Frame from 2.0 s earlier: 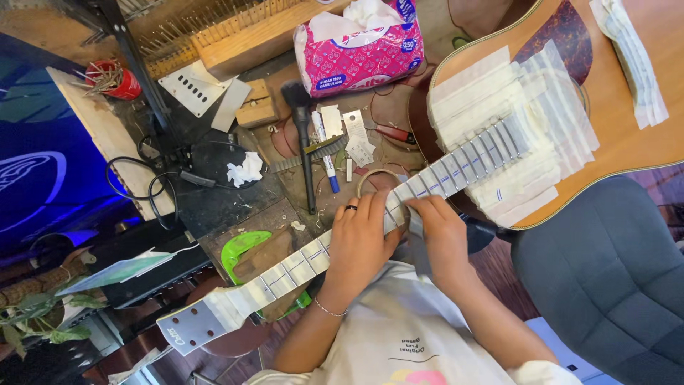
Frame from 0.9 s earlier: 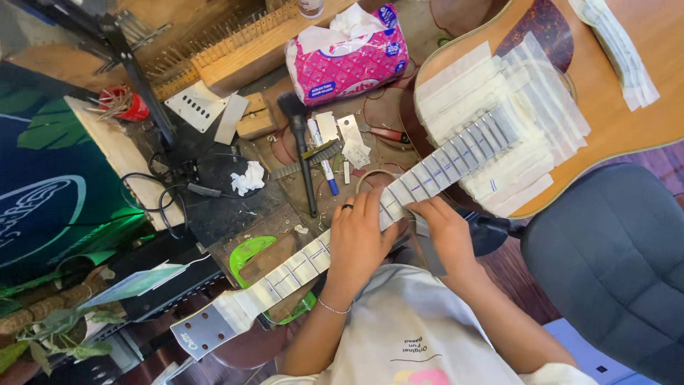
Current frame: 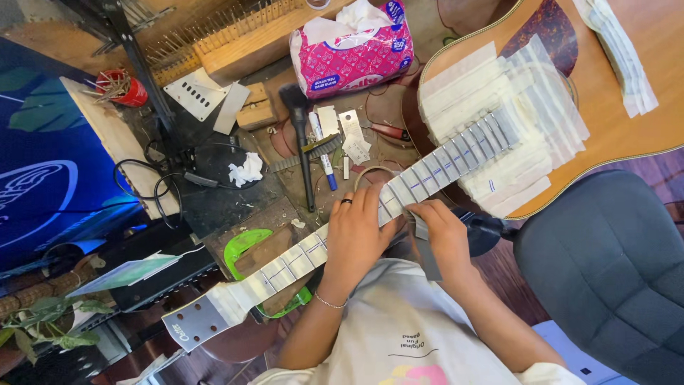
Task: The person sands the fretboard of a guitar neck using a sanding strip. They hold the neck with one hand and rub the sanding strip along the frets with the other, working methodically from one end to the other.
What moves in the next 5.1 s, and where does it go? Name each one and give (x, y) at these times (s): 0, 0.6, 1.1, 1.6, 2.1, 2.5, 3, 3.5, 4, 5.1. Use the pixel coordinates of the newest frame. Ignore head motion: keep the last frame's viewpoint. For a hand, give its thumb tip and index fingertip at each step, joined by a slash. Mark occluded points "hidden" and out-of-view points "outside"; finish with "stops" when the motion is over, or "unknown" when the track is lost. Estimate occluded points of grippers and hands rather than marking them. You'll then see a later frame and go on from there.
grey folded sanding strip: (424, 247) (390, 211) (409, 227) (423, 250) (438, 257) (431, 246) (416, 235) (406, 247) (403, 227) (423, 215)
right hand: (413, 215)/(405, 207) (404, 211)/(394, 191) (410, 205)/(396, 200) (420, 217)/(405, 211) (410, 237)/(401, 224) (408, 214)/(405, 208) (406, 215)/(402, 206) (409, 221)/(404, 209) (414, 212)/(401, 197) (398, 198)/(392, 195)

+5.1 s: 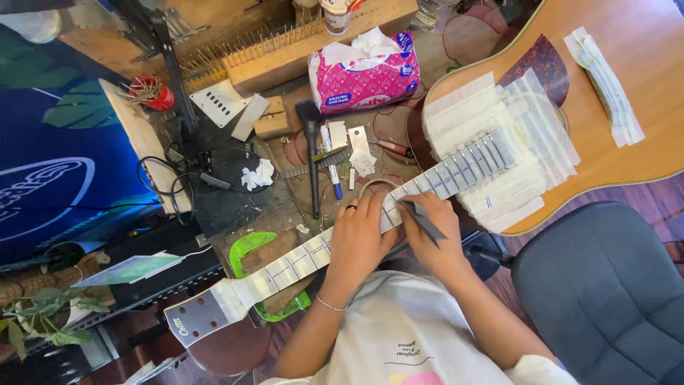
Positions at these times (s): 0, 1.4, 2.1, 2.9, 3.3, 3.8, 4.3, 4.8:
grey folded sanding strip: (424, 222) (410, 233) (440, 249) (437, 242) (435, 244) (417, 228) (409, 199) (406, 201)
right hand: (402, 205)/(397, 202) (409, 218)/(403, 203) (412, 239)/(407, 230) (412, 217)/(410, 218) (407, 220)/(408, 217) (402, 209)/(405, 213) (395, 200)/(411, 198) (399, 202)/(405, 194)

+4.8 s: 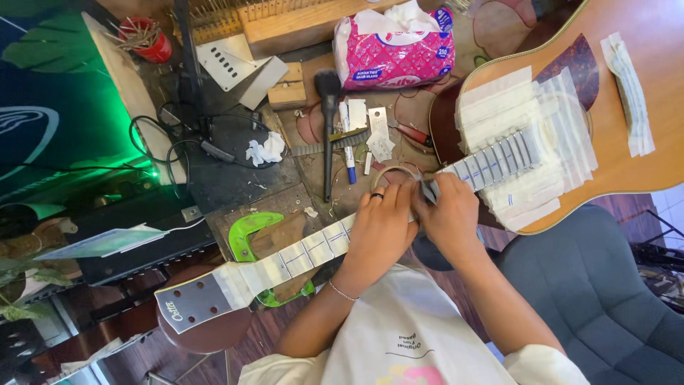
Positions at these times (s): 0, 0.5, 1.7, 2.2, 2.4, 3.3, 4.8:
grey folded sanding strip: (429, 191) (439, 210) (465, 206) (455, 196) (456, 199) (467, 231) (436, 206)
right hand: (421, 193)/(428, 185) (423, 194)/(428, 189) (427, 196)/(437, 205) (430, 192)/(436, 198) (429, 202)/(439, 205) (433, 213)/(438, 215) (419, 196)/(432, 189)

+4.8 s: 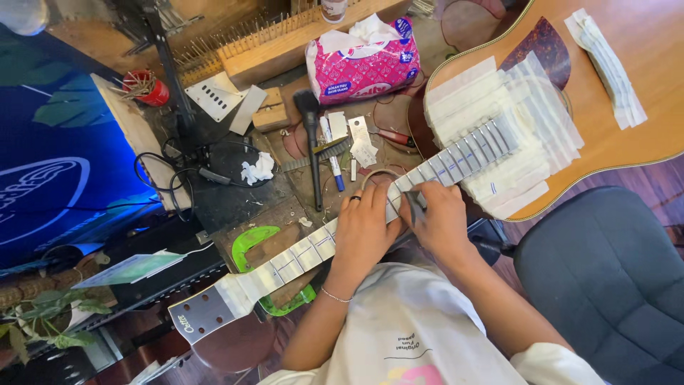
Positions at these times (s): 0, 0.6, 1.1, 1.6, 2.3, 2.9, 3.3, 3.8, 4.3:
grey folded sanding strip: (416, 204) (459, 228) (467, 197) (482, 213) (428, 250) (414, 250) (416, 248) (428, 246) (418, 243)
left hand: (396, 218)/(388, 181) (400, 217)/(388, 183) (415, 219)/(401, 179) (421, 222)/(409, 183) (405, 212)/(394, 177) (395, 217)/(392, 175) (393, 210)/(391, 171) stops
right hand: (398, 196)/(410, 188) (429, 205)/(433, 205) (433, 193)/(437, 194) (444, 200)/(444, 199) (430, 215)/(416, 212) (422, 210)/(409, 206) (416, 211)/(412, 207) (414, 210)/(414, 201) (409, 208)/(409, 200)

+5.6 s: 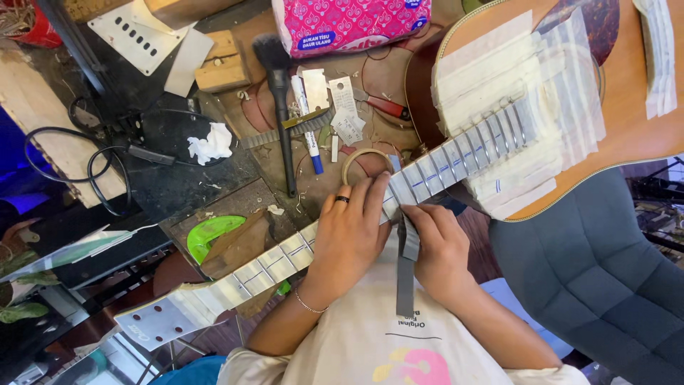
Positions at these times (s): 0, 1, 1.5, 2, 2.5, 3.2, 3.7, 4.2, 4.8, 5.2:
grey folded sanding strip: (406, 264) (413, 282) (446, 247) (433, 223) (440, 216) (439, 219) (477, 233) (482, 225) (452, 251) (445, 264)
left hand: (386, 218)/(388, 172) (384, 220)/(387, 175) (385, 218)/(387, 175) (383, 220)/(385, 176) (383, 220)/(378, 173) (380, 220)/(379, 177) (403, 219)/(381, 176) (405, 226)/(390, 184) (413, 233)/(404, 206) (388, 260)/(350, 230)
right hand: (411, 215)/(403, 210) (405, 253)/(400, 238) (408, 209)/(407, 209) (403, 195)/(406, 206) (396, 196)/(407, 203) (399, 196)/(411, 213) (423, 212)/(426, 212) (429, 213)/(431, 212) (405, 207)/(409, 202) (460, 239)/(444, 233)

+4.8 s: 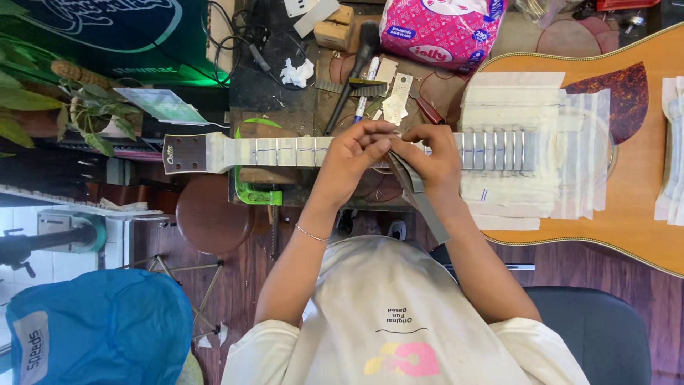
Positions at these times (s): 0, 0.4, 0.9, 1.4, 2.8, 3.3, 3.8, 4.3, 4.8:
grey folded sanding strip: (416, 195) (403, 191) (384, 168) (395, 170) (379, 164) (379, 163) (414, 199) (582, 286) outside
left hand: (390, 143)/(394, 125) (363, 154)/(349, 122) (373, 171)/(356, 138) (370, 166)/(364, 143) (363, 151)/(355, 135) (364, 155)/(361, 139) (416, 153)/(415, 141) (584, 266)/(585, 259) outside
right hand: (398, 150)/(402, 140) (419, 148)/(409, 137) (380, 178)/(381, 162) (395, 170)/(383, 151) (385, 174)/(377, 145) (385, 174)/(378, 148) (430, 174)/(420, 149) (583, 288)/(598, 269) outside

